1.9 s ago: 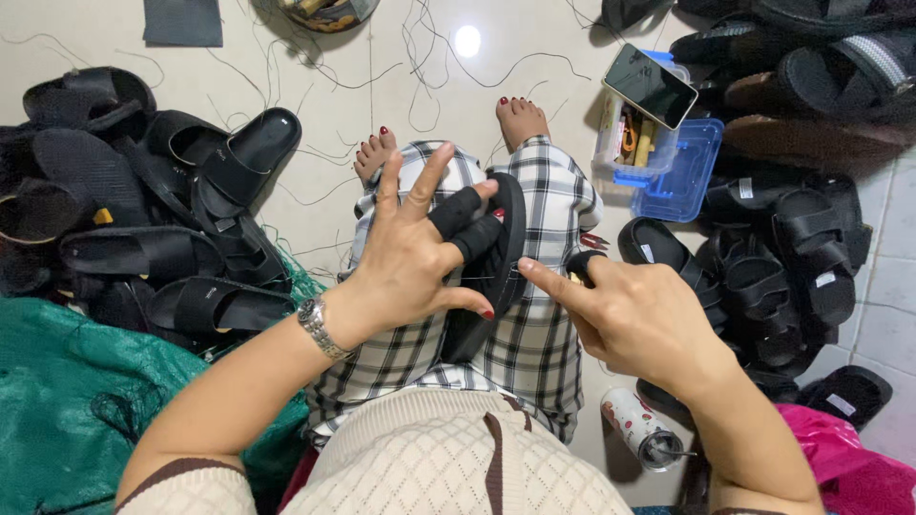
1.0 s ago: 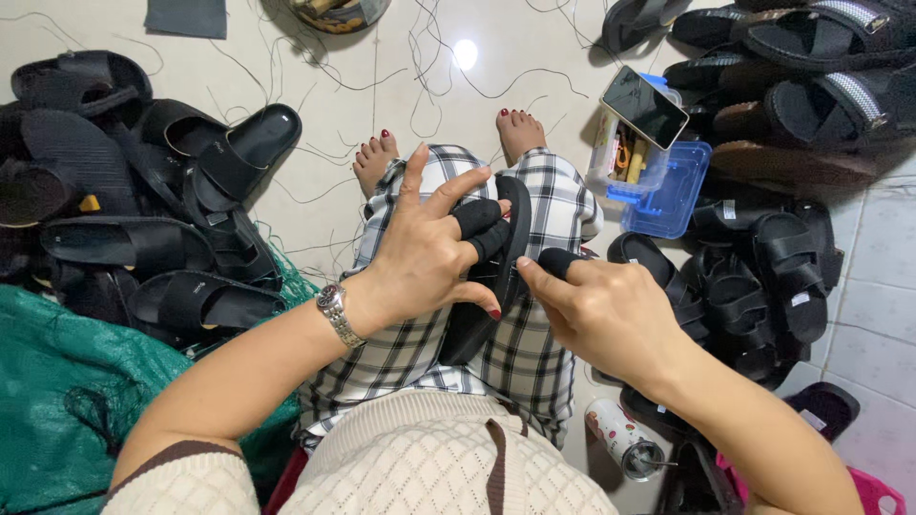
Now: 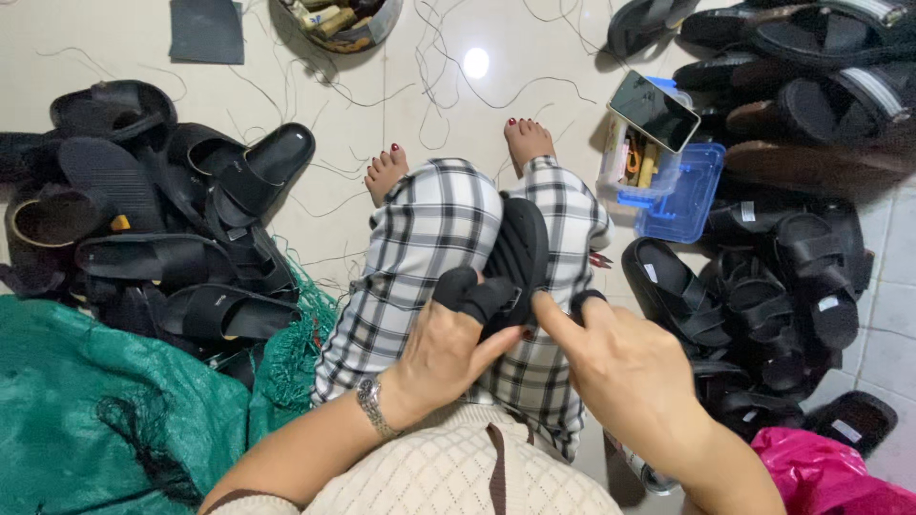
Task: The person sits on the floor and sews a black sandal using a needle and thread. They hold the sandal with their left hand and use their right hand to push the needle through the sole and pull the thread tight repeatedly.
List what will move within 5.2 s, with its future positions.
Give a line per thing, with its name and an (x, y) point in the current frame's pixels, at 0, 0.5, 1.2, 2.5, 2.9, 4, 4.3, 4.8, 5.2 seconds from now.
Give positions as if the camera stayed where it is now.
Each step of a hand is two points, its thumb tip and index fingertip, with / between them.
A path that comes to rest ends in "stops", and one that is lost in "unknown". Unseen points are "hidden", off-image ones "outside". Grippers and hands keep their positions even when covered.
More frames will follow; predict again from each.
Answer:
black slide sandal: (512, 272) (502, 276) (502, 276) (502, 276) (502, 276) (502, 276) (502, 276) (500, 277) (497, 284)
sewing awl with round wooden handle: (582, 307) (617, 331) (583, 316) (687, 272) (599, 306) hidden hidden hidden hidden
left hand: (518, 328)/(502, 288) (485, 319)/(452, 263) (490, 303)/(469, 273) (476, 297)/(486, 278) (467, 321)/(421, 330) (287, 264)/(281, 284) (476, 324)/(473, 223) (499, 326)/(507, 227) (501, 326)/(462, 256)
right hand: (593, 337)/(544, 298) (571, 360)/(593, 298) (571, 311)/(556, 291) (651, 240)/(644, 238) (556, 299)/(550, 285) (644, 289)/(629, 245) (576, 304)/(541, 267) (590, 293)/(537, 263) (574, 295)/(529, 265)

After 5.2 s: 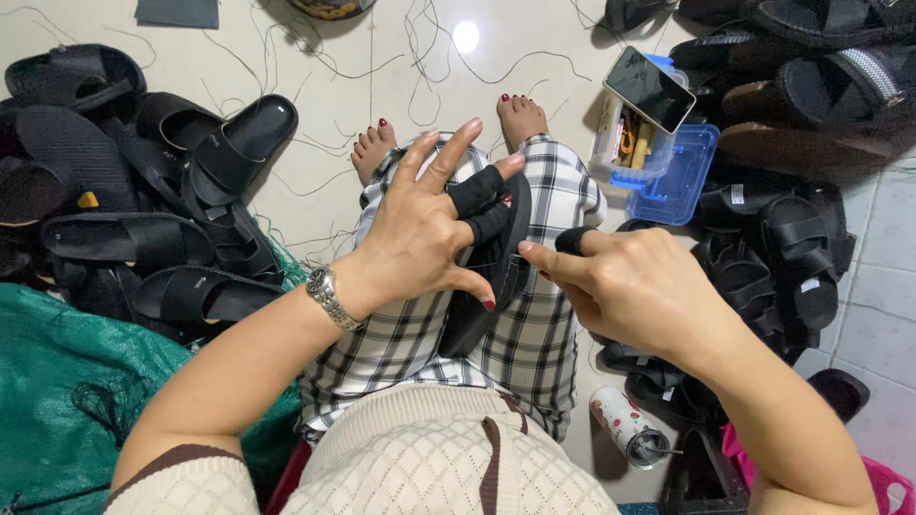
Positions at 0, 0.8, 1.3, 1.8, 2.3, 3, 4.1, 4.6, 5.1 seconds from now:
black slide sandal: (491, 266) (498, 264) (500, 241) (491, 258) stops
sewing awl with round wooden handle: hidden (545, 263) (589, 279) (638, 297) (608, 292) (602, 257) (592, 243) (572, 250) (551, 258)
thin sewing thread: hidden (494, 269) (492, 257) (490, 246) (491, 248) (498, 249) hidden (485, 258) (490, 257)
left hand: (495, 309)/(454, 237) (473, 294)/(461, 276) (497, 303)/(468, 294) (461, 293)/(428, 218) (489, 284)/(460, 219) (452, 268)/(441, 247) (450, 331)/(425, 348) (465, 306)/(445, 211) (496, 311)/(487, 215)
right hand: (570, 277)/(524, 246) (558, 276)/(553, 264) (554, 270)/(530, 256) (578, 313)/(616, 253) (584, 295)/(556, 293) (564, 260)/(568, 211) (588, 198)/(597, 189) (568, 293)/(533, 260) (573, 300)/(530, 256)

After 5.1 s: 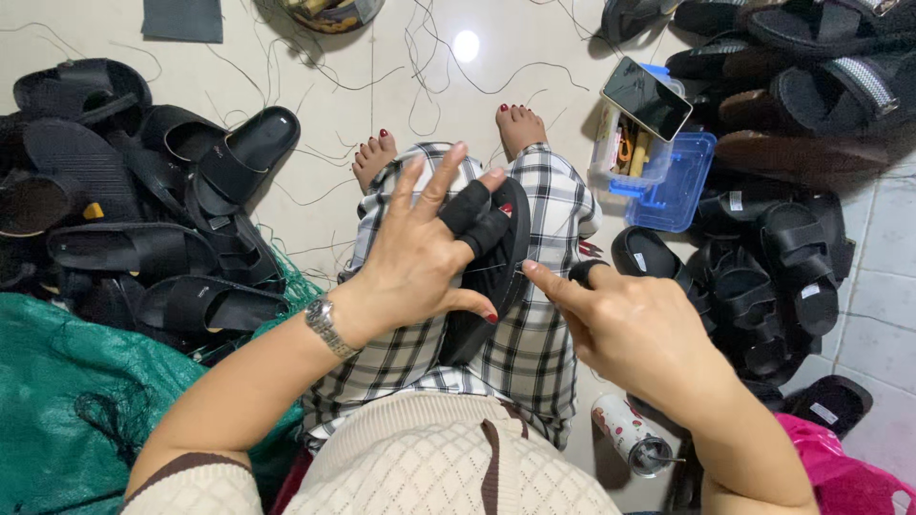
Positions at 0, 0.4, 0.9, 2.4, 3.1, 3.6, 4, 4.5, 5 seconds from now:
black slide sandal: (492, 270) (485, 273) (480, 245) stops
sewing awl with round wooden handle: (549, 270) (531, 276) (536, 279) (540, 293) (590, 330) (570, 316) (577, 310) (573, 263) (573, 263)
thin sewing thread: (488, 267) (489, 268) (491, 269) (485, 272) (521, 276) (513, 295) (516, 294) hidden hidden
left hand: (495, 321)/(485, 227) (490, 324)/(490, 220) (474, 299)/(477, 274) (453, 289)/(452, 277) (462, 352)/(444, 337) (475, 335)/(433, 353) (448, 355)/(417, 373) (362, 192)/(343, 147) (463, 182)/(431, 127)
right hand: (570, 311)/(528, 266) (536, 292)/(516, 266) (536, 291)/(537, 279) (568, 265)/(547, 251) (547, 304)/(536, 300) (535, 304)/(520, 308) (544, 298)/(534, 300) (587, 277)/(586, 264) (563, 244)/(569, 246)

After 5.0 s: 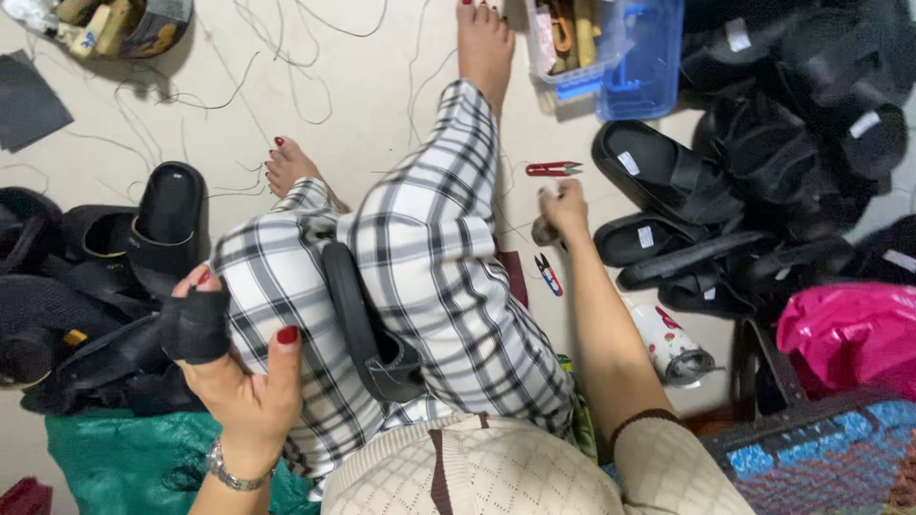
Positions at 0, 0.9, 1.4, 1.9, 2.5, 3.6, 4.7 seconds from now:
black slide sandal: (366, 326) (366, 326) (366, 326) (366, 326) (366, 326) (371, 391) (346, 445)
red thread snips: (552, 169) (621, 199) (468, 401) (415, 389) (404, 399) (362, 434) (464, 301)
left hand: (283, 333)/(210, 281) (426, 514)/(373, 463) outside outside outside (333, 450)/(325, 446) (280, 485)/(270, 456)
right hand: (544, 191)/(554, 188) (611, 190)/(604, 186) (442, 427)/(433, 398) (407, 412)/(391, 405) (387, 427)/(374, 418) (344, 479)/(349, 474) (452, 362)/(444, 324)

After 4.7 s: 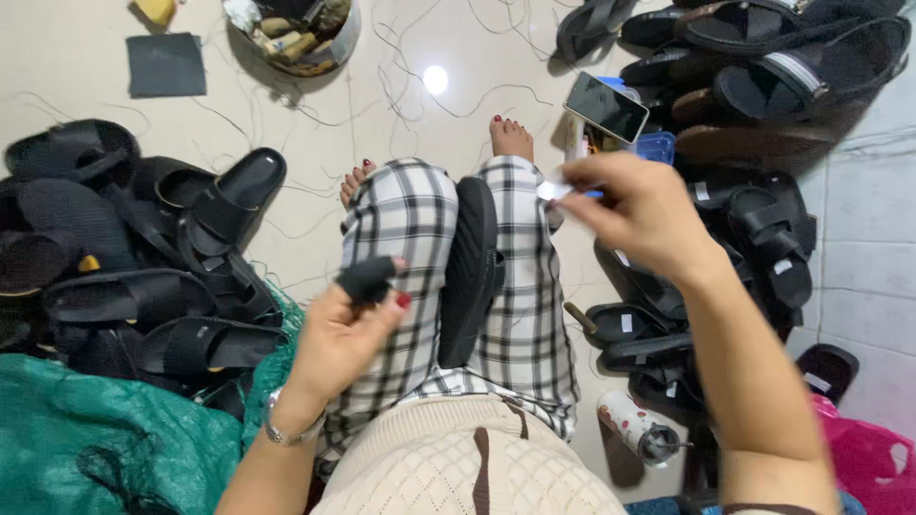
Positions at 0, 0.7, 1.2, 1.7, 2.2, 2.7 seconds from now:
black slide sandal: (471, 270) (453, 249) (394, 267) (411, 330) (410, 288) (462, 239)
red thread snips: (561, 193) (575, 251) stops
left hand: (407, 300)/(402, 279) (462, 337)/(428, 331) (311, 309)/(326, 282) (324, 322)/(361, 289) (363, 307)/(376, 322) (470, 351)/(443, 334)
right hand: (563, 210)/(562, 183) (694, 367)/(695, 292) unknown

